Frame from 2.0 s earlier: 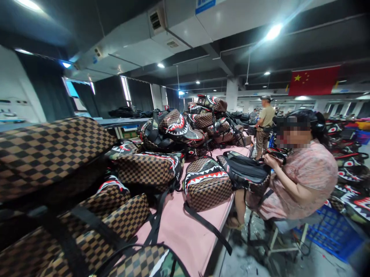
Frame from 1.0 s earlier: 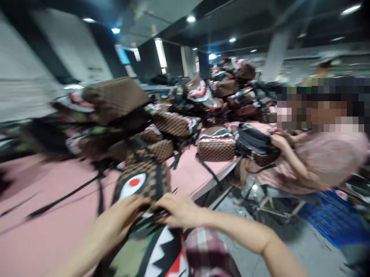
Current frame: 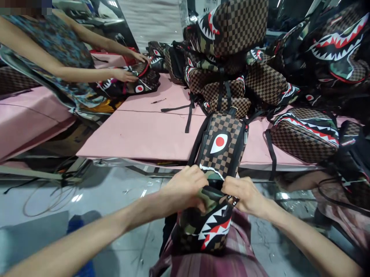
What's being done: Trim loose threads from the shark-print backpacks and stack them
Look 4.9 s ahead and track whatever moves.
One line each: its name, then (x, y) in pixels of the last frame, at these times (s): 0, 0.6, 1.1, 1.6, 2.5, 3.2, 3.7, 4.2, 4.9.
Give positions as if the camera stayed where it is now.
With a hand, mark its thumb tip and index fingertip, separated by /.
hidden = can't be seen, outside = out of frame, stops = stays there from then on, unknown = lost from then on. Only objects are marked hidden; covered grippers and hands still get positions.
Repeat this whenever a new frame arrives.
checkered and camo shark-print backpack: (211, 185) (207, 176) (202, 177) (203, 176) (202, 174) (176, 170) (203, 179) (198, 183) (198, 185)
small metal thread snips: (231, 200) (215, 232) hidden hidden hidden hidden (235, 228) (212, 192) (210, 187)
left hand: (206, 201)/(204, 190) (188, 211)/(190, 214) (182, 212)/(190, 211) (186, 215)/(196, 215) (185, 208)/(192, 209) (155, 183)/(162, 183) (175, 146)/(175, 139) (201, 170)/(219, 153) (206, 160)/(220, 149)
right hand: (227, 194)/(225, 201) (214, 215)/(207, 212) (211, 212)/(205, 212) (203, 194)/(205, 196) (195, 192)/(199, 194) (213, 164)/(210, 166) (233, 212)/(222, 200) (211, 186)/(200, 176) (208, 187)/(201, 189)

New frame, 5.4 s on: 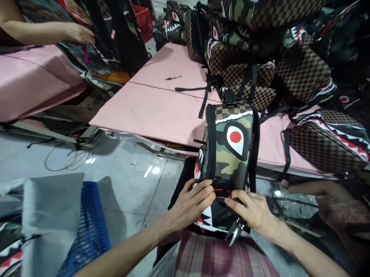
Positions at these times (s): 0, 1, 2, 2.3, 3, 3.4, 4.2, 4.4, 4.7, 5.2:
checkered and camo shark-print backpack: (227, 168) (229, 167) (228, 175) (251, 150) (320, 128) (300, 134) (283, 130) (303, 134) (306, 136) (313, 149)
small metal thread snips: (236, 229) (247, 214) (244, 200) (267, 238) (320, 151) (348, 135) outside outside outside outside
left hand: (209, 198)/(216, 196) (215, 191)/(220, 194) (251, 97)/(248, 94) unknown
right hand: (238, 202)/(226, 199) (240, 200)/(231, 194) (240, 192)/(233, 192) (245, 219)/(241, 218) (326, 135)/(345, 115) outside outside outside outside outside

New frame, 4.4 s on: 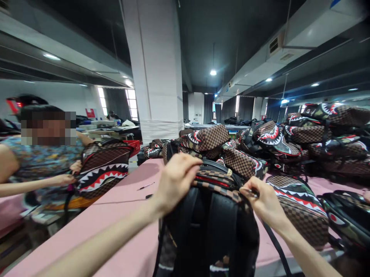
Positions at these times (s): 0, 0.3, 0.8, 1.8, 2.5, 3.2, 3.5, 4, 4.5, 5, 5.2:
checkered and camo shark-print backpack: (207, 222) (209, 222) (205, 232) (205, 240) (206, 245) (199, 211) (199, 209) (198, 211) (199, 216) outside outside
small metal thread snips: (252, 194) (248, 200) (251, 219) (225, 169) (233, 171) (239, 174) (232, 173) (232, 179) (238, 189) (228, 191) (223, 249)
left hand: (202, 172)/(206, 168) (226, 205)/(223, 187) (234, 256)/(231, 222) (232, 248)/(227, 204) outside (215, 162)/(209, 173) (210, 159)/(207, 170) (186, 196)/(188, 208) (201, 215)/(205, 206) (193, 186)/(203, 189) (185, 249)/(195, 252)
right hand: (243, 186)/(245, 192) (240, 189)/(244, 198) (248, 206)/(255, 222) (214, 180)/(211, 178) (206, 179)/(213, 188) (227, 173)/(230, 182) (219, 177)/(221, 183) (218, 182)/(218, 181) (224, 189)/(226, 192) (218, 188)/(220, 192) (214, 248)/(224, 255)

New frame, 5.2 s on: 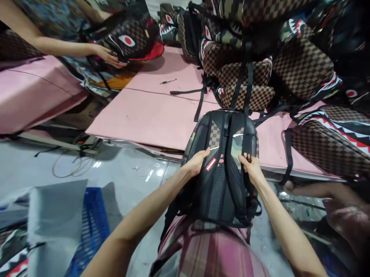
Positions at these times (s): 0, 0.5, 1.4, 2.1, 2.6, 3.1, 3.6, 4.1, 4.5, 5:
checkered and camo shark-print backpack: (221, 168) (221, 164) (221, 162) (227, 151) (229, 158) (228, 158) (224, 155) (219, 162) (221, 164) (222, 163)
small metal thread snips: (248, 158) (248, 155) (271, 126) (277, 129) (279, 138) (281, 140) (278, 143) (275, 151) (244, 129) (245, 151)
left hand: (211, 146)/(220, 151) (211, 146)/(221, 150) (209, 112)/(208, 109) (267, 112)/(256, 113) (264, 113)/(261, 111) (196, 119)/(195, 111) (194, 106)/(197, 106) (192, 106)/(195, 107) (227, 119)/(227, 121) (229, 130)/(228, 129)
right hand: (239, 155)/(247, 161) (238, 154)/(246, 161) (257, 128)/(258, 135) (274, 127)/(264, 134) (270, 138)/(262, 139) (270, 138)/(263, 140) (267, 141)/(265, 143) (266, 146)/(269, 141) (247, 131)/(240, 129) (243, 148)/(242, 152)

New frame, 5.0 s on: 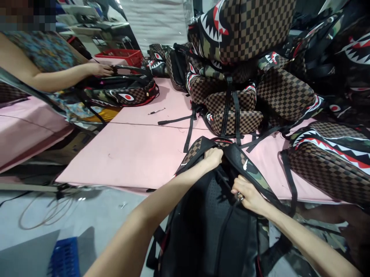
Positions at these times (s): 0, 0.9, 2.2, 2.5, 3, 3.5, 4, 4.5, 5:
checkered and camo shark-print backpack: (215, 212) (220, 206) (216, 210) (217, 211) (216, 223) (218, 250) (212, 264) (207, 255) (209, 256)
small metal thread snips: (239, 197) (250, 182) hidden hidden hidden (268, 242) hidden hidden hidden
left hand: (221, 162)/(220, 160) (230, 170)/(230, 173) (219, 171)/(221, 173) (224, 169)/(226, 172) (215, 179)/(214, 180) outside outside (214, 226)/(221, 216) (201, 212)/(203, 209)
right hand: (236, 192)/(236, 199) (247, 175)/(238, 173) (231, 167)/(229, 166) (232, 165)/(230, 165) (236, 174)/(233, 172) (258, 250)/(252, 242) (238, 234)/(233, 224) (229, 207)/(227, 203) (227, 214)/(227, 209)

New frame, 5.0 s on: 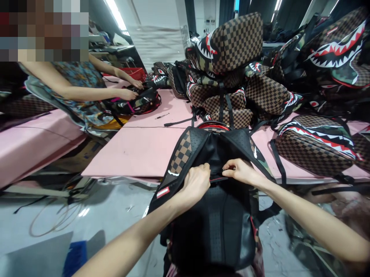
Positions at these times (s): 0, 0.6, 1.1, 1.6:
checkered and camo shark-print backpack: (212, 200) (212, 200) (211, 183) (223, 172)
small metal thread snips: hidden hidden (255, 166) (284, 232)
left hand: (205, 172)/(206, 173) (206, 170)/(207, 174) (190, 223)/(193, 204) (200, 218)/(205, 202)
right hand: (224, 173)/(224, 173) (223, 172)/(223, 173) (254, 171)/(254, 168) (271, 222)/(263, 224)

